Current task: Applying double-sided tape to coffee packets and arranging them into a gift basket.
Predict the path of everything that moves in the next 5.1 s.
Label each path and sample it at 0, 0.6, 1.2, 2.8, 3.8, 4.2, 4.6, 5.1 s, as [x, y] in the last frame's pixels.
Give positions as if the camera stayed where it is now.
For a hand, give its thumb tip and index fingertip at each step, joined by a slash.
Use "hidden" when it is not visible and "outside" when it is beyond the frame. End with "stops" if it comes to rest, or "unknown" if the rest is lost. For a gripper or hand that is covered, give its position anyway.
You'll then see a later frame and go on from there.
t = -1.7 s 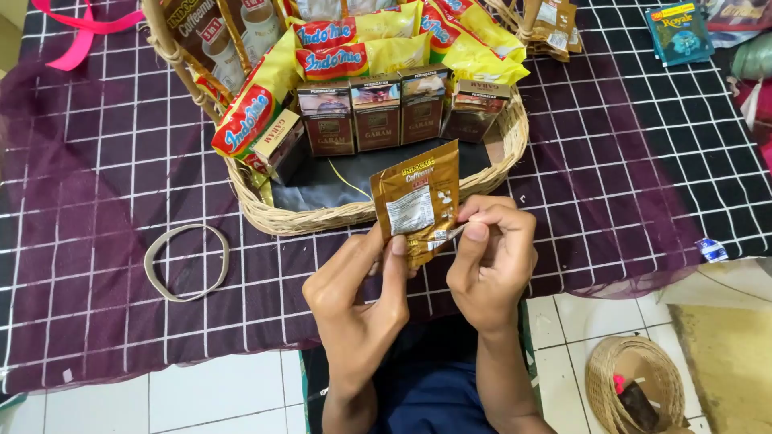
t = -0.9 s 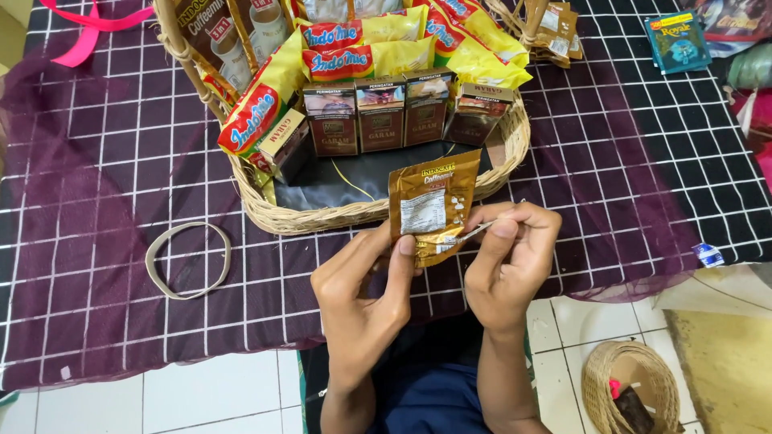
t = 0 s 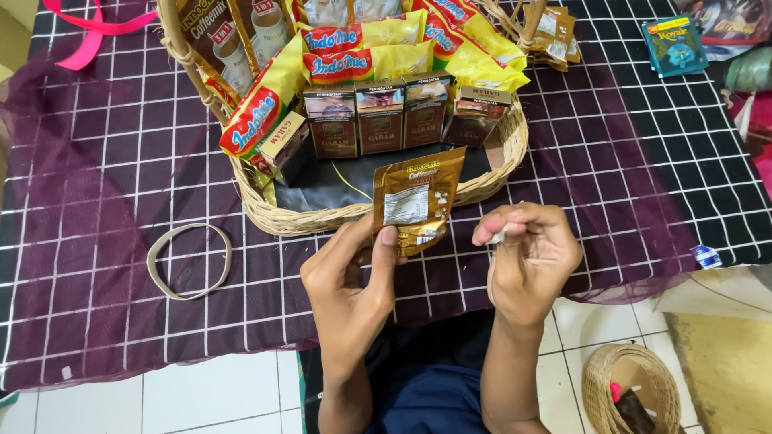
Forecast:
gold-brown coffee sachet: [416, 201] [421, 197] [423, 195] [445, 193] [464, 243] [442, 264] [403, 250] [418, 249]
left hand: [388, 228]/[394, 213] [390, 224]/[394, 210] [390, 225]/[394, 210] [402, 226]/[404, 220] [468, 275]/[459, 236] [437, 255]/[433, 239] [402, 232]/[397, 224] [436, 264]/[414, 218]
right hand: [508, 217]/[508, 219] [501, 211]/[521, 206] [510, 214]/[491, 213] outside [503, 242]/[500, 223] [480, 248]/[483, 243] [457, 269]/[461, 225] [437, 257]/[446, 232]

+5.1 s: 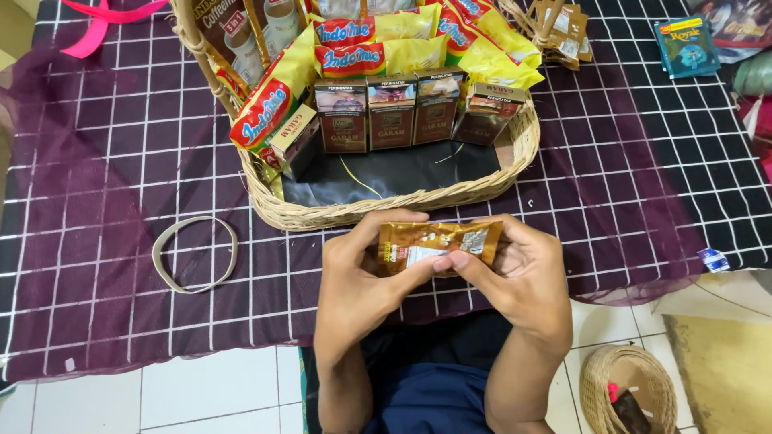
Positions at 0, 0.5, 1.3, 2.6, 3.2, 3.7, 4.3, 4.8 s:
gold-brown coffee sachet: [439, 246] [420, 262] [407, 283] stops
thin white double-sided tape roll: [195, 254] [195, 254] [200, 256] [420, 209] [424, 227] [430, 249] [449, 237] [426, 252]
left hand: [447, 263]/[425, 216] [429, 274]/[405, 228] [227, 274]/[216, 255] [389, 254]/[414, 255] [419, 264]/[425, 241] [424, 254]/[430, 238] [445, 272]/[434, 241] [442, 277]/[454, 245]
right hand: [446, 255]/[455, 230] [437, 260]/[439, 234] [424, 250]/[428, 230] [450, 263]/[468, 220] [419, 276]/[437, 229] [423, 303]/[444, 262] [459, 278]/[468, 254] [464, 264]/[458, 260]

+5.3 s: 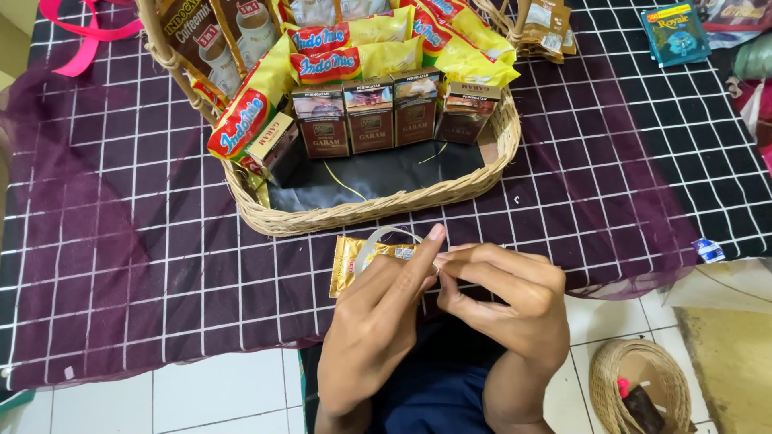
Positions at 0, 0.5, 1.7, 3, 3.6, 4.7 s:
thin white double-sided tape roll: [391, 253] [399, 256] [374, 233] [373, 229] [377, 231] [219, 250]
left hand: [426, 278]/[435, 232] [423, 274]/[434, 226] [395, 248]/[351, 234] [413, 260]/[370, 245] [419, 254]/[369, 250] [239, 247]/[219, 273]
right hand: [438, 266]/[442, 266] [446, 270]/[444, 266] [430, 256]/[425, 268] [420, 255]/[423, 248] [430, 243]/[425, 247] [382, 305]/[407, 262]

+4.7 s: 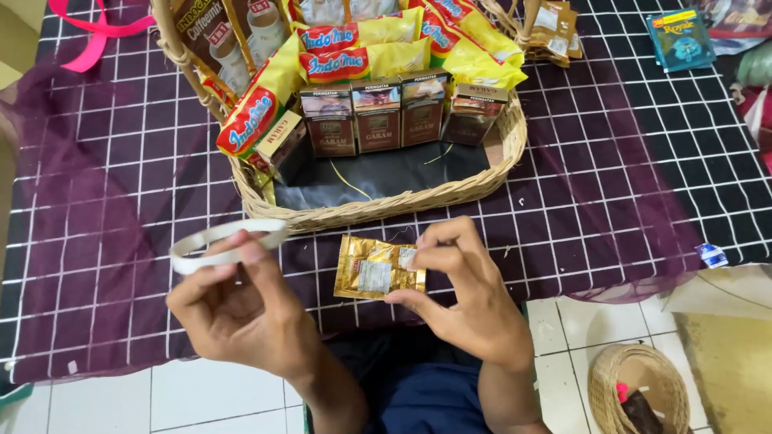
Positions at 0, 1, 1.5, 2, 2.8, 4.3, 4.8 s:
gold-brown coffee sachet: [380, 270] [380, 279] [430, 227] [428, 214] [403, 192] [439, 193] [433, 205]
thin white double-sided tape roll: [229, 245] [217, 229] stops
short piece of white double-sided tape: [410, 258] [462, 243] [491, 235] [485, 223] [501, 224] [426, 228] [432, 228]
left hand: [249, 243]/[229, 268] [216, 222]/[165, 214] [417, 294]/[399, 251] [409, 250]/[397, 226] [373, 223]/[368, 197] [397, 217]/[398, 194] [415, 226]/[404, 211]
right hand: [387, 304]/[414, 261] [386, 279]/[392, 263] [451, 238]/[508, 231] [502, 227]/[517, 223] [498, 232]/[512, 231] [415, 221]/[445, 224] [421, 228]/[440, 208]

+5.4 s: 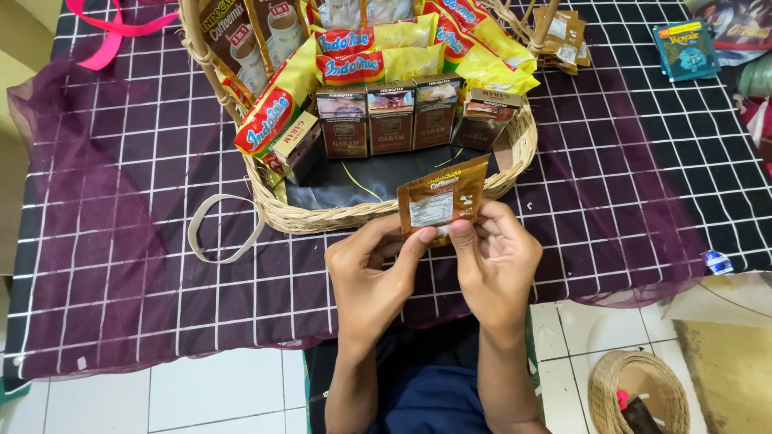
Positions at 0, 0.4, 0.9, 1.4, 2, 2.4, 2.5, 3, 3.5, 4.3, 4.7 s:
gold-brown coffee sachet: [442, 199] [437, 196] [448, 195] [444, 177] [466, 186] [471, 177] [471, 178] [479, 187] [491, 196] [493, 201] [488, 204]
short piece of white double-sided tape: [442, 230] [444, 227] [444, 231] [446, 211] hidden hidden hidden hidden hidden hidden hidden
left hand: [431, 227]/[422, 219] [421, 226]/[422, 213] [448, 230]/[434, 214] [418, 216]/[421, 196] [439, 222]/[440, 216] [449, 229]/[451, 227] [449, 228]/[452, 228] [445, 230]/[450, 233] [457, 242]/[460, 242] [446, 242]/[453, 249] [444, 240]/[449, 248]
right hand: [454, 216]/[457, 202] [480, 206]/[459, 200] [459, 216]/[461, 204] [469, 199]/[498, 176] [451, 230]/[479, 213] [456, 231]/[490, 222] [457, 230]/[491, 225] [459, 233]/[489, 251] [462, 247]/[507, 270] [465, 249]/[500, 275] [464, 252]/[502, 275]

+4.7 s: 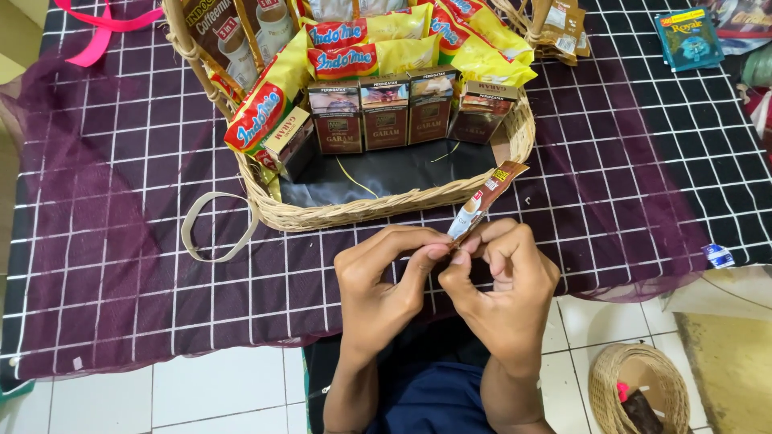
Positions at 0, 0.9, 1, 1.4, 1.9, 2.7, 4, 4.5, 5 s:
gold-brown coffee sachet: [484, 201] [480, 195] [479, 198] [470, 208] [433, 187] [412, 186] [556, 23] outside outside
left hand: [439, 239]/[444, 247] [438, 235]/[443, 240] [438, 235]/[443, 240] [421, 227]/[427, 229] [386, 218]/[390, 215] [356, 217]/[363, 219] [422, 63]/[421, 48] unknown
right hand: [460, 251]/[498, 274] [460, 245]/[484, 262] [462, 247]/[484, 261] [474, 247]/[460, 235] [473, 236]/[467, 228] outside [561, 16]/[552, 22] outside outside

